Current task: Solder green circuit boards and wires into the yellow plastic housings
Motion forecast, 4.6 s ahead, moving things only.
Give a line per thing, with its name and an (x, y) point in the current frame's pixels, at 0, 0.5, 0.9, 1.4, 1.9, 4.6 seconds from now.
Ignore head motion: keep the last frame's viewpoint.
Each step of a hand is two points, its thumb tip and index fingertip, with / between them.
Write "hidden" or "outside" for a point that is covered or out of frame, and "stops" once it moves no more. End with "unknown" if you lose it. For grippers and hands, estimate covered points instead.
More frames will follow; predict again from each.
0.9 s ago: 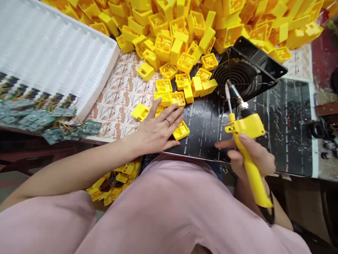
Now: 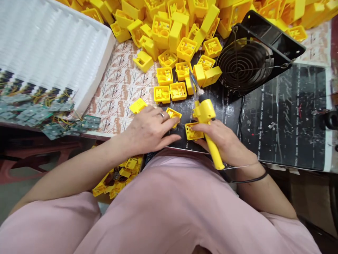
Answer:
yellow soldering gun: (207, 120) (209, 117) (197, 70) (199, 92) (199, 88) (201, 114)
yellow plastic housing: (173, 116) (173, 130) stops
yellow plastic housing: (162, 94) (162, 94) (175, 99) (177, 109) stops
yellow plastic housing: (178, 90) (178, 90) (188, 87) (191, 109) (192, 113) (198, 116)
yellow plastic housing: (138, 107) (138, 107) (144, 106) (150, 105) (156, 104) (161, 125)
left hand: (175, 131)/(174, 118) (176, 131)/(175, 112) (173, 102)/(181, 96) (171, 105)/(177, 100) (158, 113)/(163, 94) (133, 113)/(134, 110)
right hand: (195, 138)/(190, 129) (190, 143)/(191, 126) (190, 90)/(182, 87) (190, 116)/(189, 104) (182, 119)/(181, 105) (176, 137)/(178, 128)

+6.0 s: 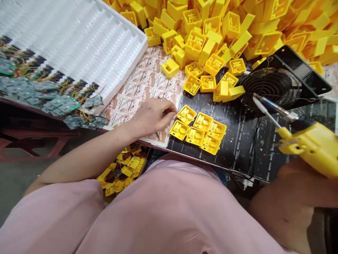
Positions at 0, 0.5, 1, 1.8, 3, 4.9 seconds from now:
yellow soldering gun: hidden (236, 146) (222, 139) (229, 138) (230, 137) (261, 131)
left hand: (172, 113)/(173, 114) (177, 109)/(177, 111) (181, 107)/(182, 108) (181, 106)/(179, 108) (182, 108)/(182, 110) (133, 108)/(135, 109)

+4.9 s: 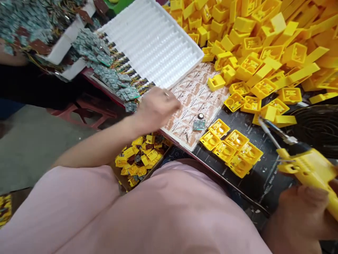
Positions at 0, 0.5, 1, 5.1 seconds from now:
yellow soldering gun: (312, 171) (308, 179) (301, 183) (257, 182)
green circuit board with wires: hidden (157, 80) (183, 124) hidden
left hand: (177, 109)/(177, 110) (161, 74)/(158, 77) (185, 126)/(187, 121) (202, 136)/(198, 138)
right hand: (296, 187)/(333, 178) (280, 184)/outside (282, 190)/(332, 189) (246, 190)/(254, 191)

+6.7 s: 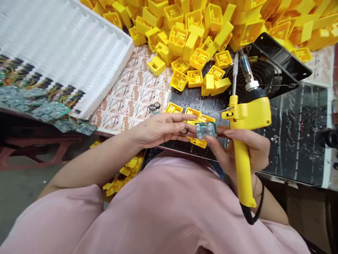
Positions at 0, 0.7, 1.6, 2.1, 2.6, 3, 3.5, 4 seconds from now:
yellow soldering gun: (244, 126) (237, 124) (241, 129) (235, 129) (258, 139) (231, 139) (224, 137) (230, 136)
green circuit board with wires: (206, 130) (203, 133) (202, 135) (199, 133) hidden hidden hidden hidden
left hand: (195, 128)/(201, 124) (199, 126)/(201, 128) (192, 118)/(188, 112) (208, 122)/(204, 120) (176, 110)/(177, 112) (184, 108)/(182, 110) (188, 109)/(181, 113) (185, 110)/(180, 115)
right hand: (205, 137)/(224, 133) (206, 137)/(222, 129) (208, 138)/(228, 133) (197, 140)/(217, 133) (262, 166)/(279, 125) (224, 143)/(237, 132) (216, 144)/(224, 145) (225, 141)/(239, 128)

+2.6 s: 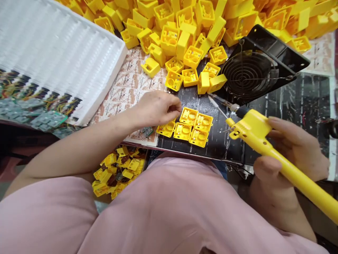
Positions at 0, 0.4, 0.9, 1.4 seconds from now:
yellow soldering gun: (256, 135) (230, 137) (223, 135) (229, 134)
left hand: (173, 110)/(175, 112) (181, 108)/(180, 110) stops
right hand: (262, 164)/(278, 120) (223, 141)/(235, 129) (215, 142)/(223, 143) (224, 139)/(236, 125)

